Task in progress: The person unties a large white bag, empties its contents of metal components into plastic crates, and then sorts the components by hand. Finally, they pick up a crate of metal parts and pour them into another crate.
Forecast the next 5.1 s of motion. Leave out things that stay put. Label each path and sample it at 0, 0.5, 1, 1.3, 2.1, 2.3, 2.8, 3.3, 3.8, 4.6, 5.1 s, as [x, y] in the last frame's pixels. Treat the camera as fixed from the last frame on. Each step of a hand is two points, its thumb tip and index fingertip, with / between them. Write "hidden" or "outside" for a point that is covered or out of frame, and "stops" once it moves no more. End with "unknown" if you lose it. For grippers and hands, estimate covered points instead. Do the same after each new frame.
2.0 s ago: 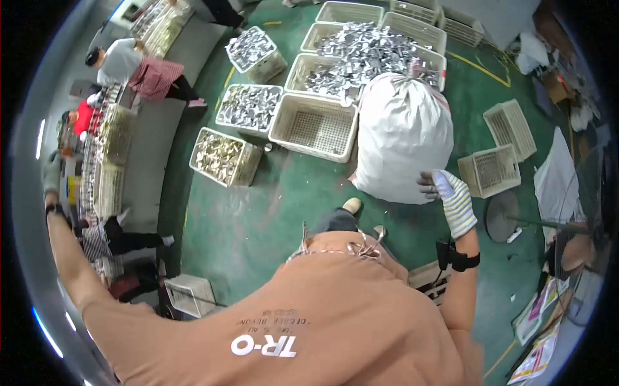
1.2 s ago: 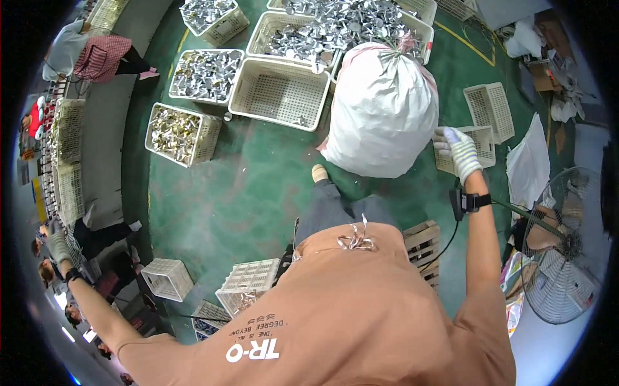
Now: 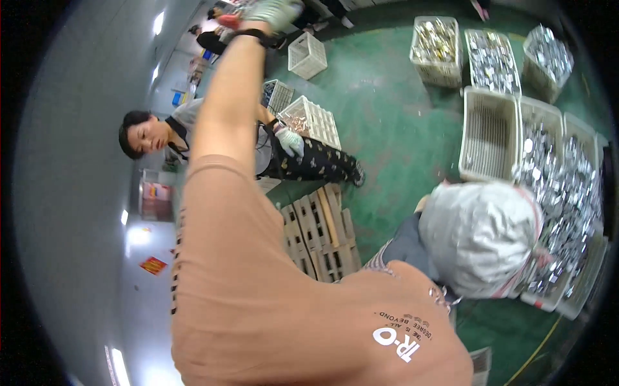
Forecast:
large white woven bag: [481, 239] [481, 239] [481, 239] [481, 239] [491, 239] [489, 235] [484, 241] [454, 241] stops
green tie string: [534, 246] [534, 246] [534, 246] [534, 246] [534, 246] [534, 246] [534, 246] [467, 257] [464, 266] stops
left hand: [308, 3]/outside [331, 13]/[334, 11] [383, 37]/[387, 35] [435, 82]/[437, 80] outside [432, 66]/[439, 69] [509, 256]/[501, 269] [454, 265]/[454, 266] [458, 266]/[462, 265] [462, 264]/[458, 264] [458, 266]/[455, 263]

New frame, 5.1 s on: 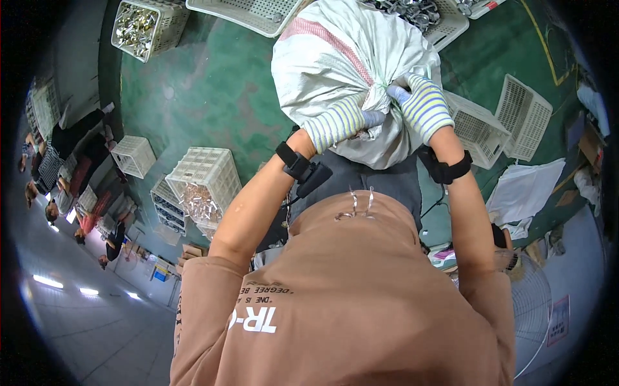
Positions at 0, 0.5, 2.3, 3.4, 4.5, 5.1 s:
large white woven bag: [356, 80] [359, 79] [359, 75] outside outside outside
green tie string: [395, 89] [414, 79] hidden outside [310, 44] [401, 66]
left hand: [384, 118]/[379, 114] [388, 116]/[377, 99] [289, 116]/[294, 107] unknown
right hand: [386, 90]/[397, 88] [467, 56]/[455, 44] [412, 128]/[409, 130] unknown

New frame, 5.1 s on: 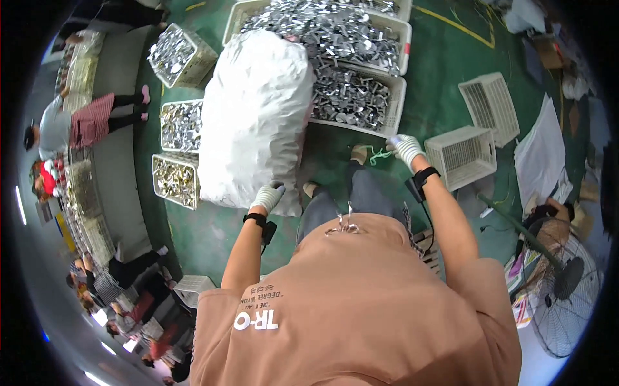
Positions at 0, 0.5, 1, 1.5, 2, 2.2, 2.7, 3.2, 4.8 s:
green tie string: [375, 154] [453, 133] [457, 105] [474, 52] [451, 125] [470, 166] hidden hidden hidden
left hand: [283, 188]/[281, 183] [324, 152]/[324, 148] [305, 145]/[304, 143] [364, 119]/[360, 117] [386, 119]/[382, 116] [345, 140]/[341, 138] [307, 177]/[303, 176] [252, 182]/[239, 174] [245, 192]/[239, 187]
right hand: [391, 137]/[387, 143] [472, 145]/[461, 140] [486, 113]/[484, 110] [489, 59]/[486, 59] [468, 134]/[469, 133] [493, 169]/[493, 170] [478, 131]/[480, 130] [418, 101]/[416, 98] [385, 136]/[380, 147]

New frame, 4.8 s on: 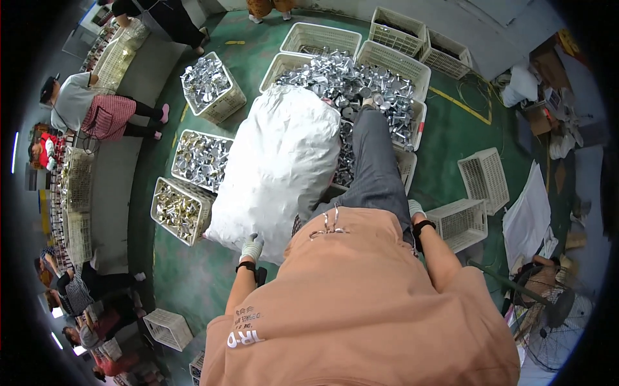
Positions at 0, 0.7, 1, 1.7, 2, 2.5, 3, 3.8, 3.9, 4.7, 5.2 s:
left hand: [263, 239]/[256, 233] [263, 239]/[259, 233] [256, 225]/[253, 222] [257, 232]/[253, 227] [273, 229]/[270, 225] [315, 233]/[314, 228] [313, 243]/[312, 239] [320, 244]/[319, 239] [321, 244]/[319, 239] [323, 241]/[322, 236] [317, 245]/[317, 241]
right hand: [400, 205]/[393, 215] [401, 216]/[401, 216] [404, 205]/[406, 204] [411, 245]/[412, 244] [418, 249]/[416, 248] [423, 229]/[419, 227] [424, 231]/[421, 231] [420, 227]/[418, 226] [420, 227]/[418, 226] [422, 223]/[417, 223] [418, 220]/[414, 219]

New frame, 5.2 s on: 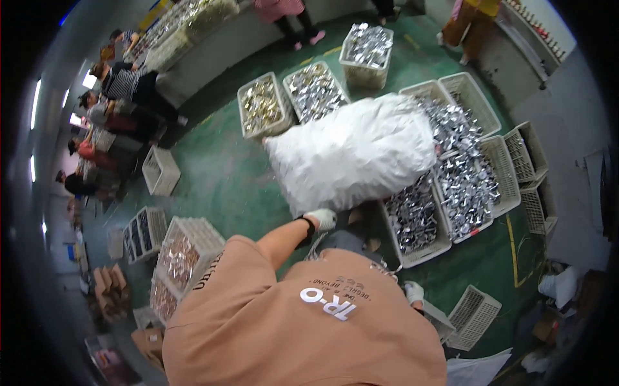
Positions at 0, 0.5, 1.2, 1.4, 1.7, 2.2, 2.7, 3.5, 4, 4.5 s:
large white woven bag: [350, 152] [350, 152] [350, 152] [350, 152] [350, 152] [350, 152] [340, 164] [389, 179] [391, 201] [460, 161]
left hand: [333, 223]/[335, 221] [287, 211]/[286, 210] [255, 159]/[256, 160] [258, 122]/[259, 122] [263, 105]/[263, 105] [282, 112]/[283, 112] [268, 144]/[270, 149] [314, 72]/[328, 82] [342, 206]/[341, 209] [376, 97]/[399, 105]
right hand: [407, 285]/[405, 282] [406, 264]/[409, 262] [335, 237]/[333, 239] [332, 241]/[331, 244] [309, 247]/[308, 248] [302, 243]/[302, 250] [308, 245]/[304, 242] [452, 277]/[458, 266] [426, 291]/[426, 294] [569, 222]/[564, 223]

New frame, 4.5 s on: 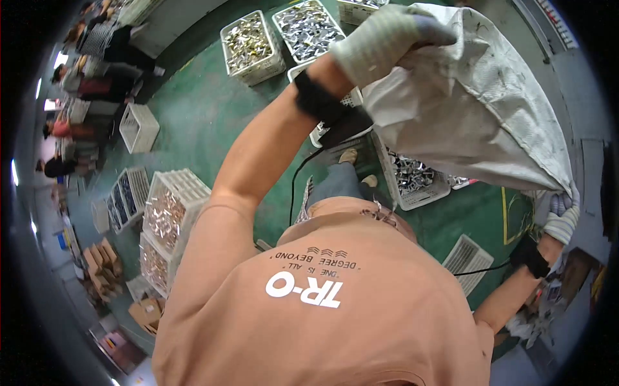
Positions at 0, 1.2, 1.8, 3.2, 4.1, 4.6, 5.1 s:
large white woven bag: [469, 106] [426, 89] [436, 120] [440, 140] [430, 159] [452, 137] [443, 129]
gold metal components: hidden hidden hidden [315, 74] [333, 85] [315, 78] [310, 80]
left hand: [451, 27]/[464, 41] [395, 129]/[392, 116] [329, 110]/[320, 95] [351, 87]/[360, 97] [417, 120]/[419, 131] [357, 43]/[365, 52] [372, 27]/[382, 39]
right hand: [572, 185]/[567, 185] [591, 115]/[588, 113] [588, 127]/[584, 128] [599, 151]/[596, 153] [564, 203]/[559, 206] [584, 133]/[585, 131] [594, 130]/[596, 121]

